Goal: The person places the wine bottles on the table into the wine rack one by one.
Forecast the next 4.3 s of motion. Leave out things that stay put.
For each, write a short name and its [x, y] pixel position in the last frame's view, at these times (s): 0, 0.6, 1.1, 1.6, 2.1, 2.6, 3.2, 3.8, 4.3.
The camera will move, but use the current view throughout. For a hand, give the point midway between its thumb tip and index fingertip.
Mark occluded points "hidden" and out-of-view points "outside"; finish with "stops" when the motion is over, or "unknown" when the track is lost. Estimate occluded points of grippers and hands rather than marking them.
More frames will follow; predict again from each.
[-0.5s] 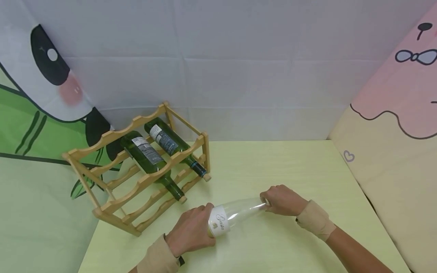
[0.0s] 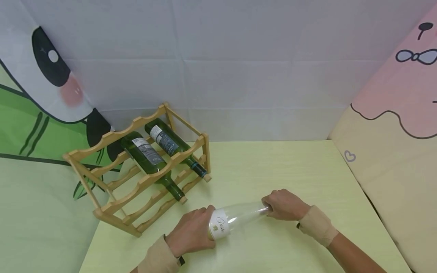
clear glass wine bottle with white and gold label: [233, 218] [233, 223] [233, 225] [232, 226] [232, 225] [229, 226] stops
left hand: [207, 228] [211, 229] [214, 228] [220, 227] [221, 226] [203, 219] [143, 176] [85, 157] [71, 166]
right hand: [265, 210] [265, 216] [266, 219] [266, 219] [266, 219] [263, 221] [262, 222] stops

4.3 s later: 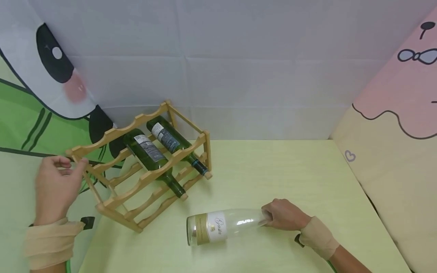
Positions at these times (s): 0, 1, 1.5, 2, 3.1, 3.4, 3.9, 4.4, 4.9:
clear glass wine bottle with white and gold label: [227, 224] [224, 224] [220, 222] [212, 225] [188, 219] [184, 217] [179, 216] [175, 214] [172, 212]
left hand: [74, 162] [86, 167] stops
right hand: [261, 222] [258, 223] [253, 224] [245, 228] [223, 232] [220, 232] [215, 234] [212, 235] [210, 237]

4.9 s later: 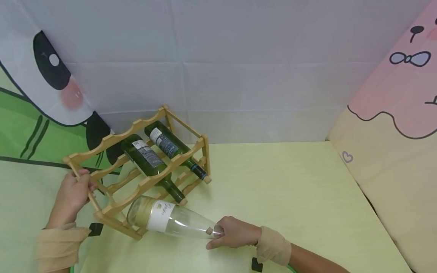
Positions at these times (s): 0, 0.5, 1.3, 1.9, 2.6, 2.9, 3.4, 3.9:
clear glass wine bottle with white and gold label: [172, 218] [166, 217] [157, 216] [149, 212] [141, 208] [137, 205] [134, 201] [131, 197]
right hand: [211, 242] [206, 246] [195, 249] [187, 248] [176, 245] [169, 245] [159, 241] [149, 236]

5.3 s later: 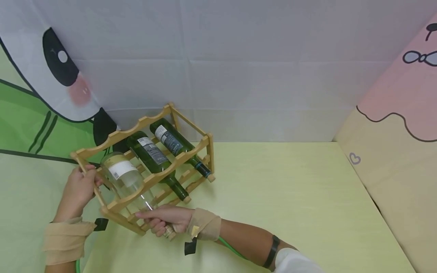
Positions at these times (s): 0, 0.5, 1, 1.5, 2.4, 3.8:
right hand: [138, 215] [139, 215] [135, 215] [135, 220] [145, 227] [142, 222]

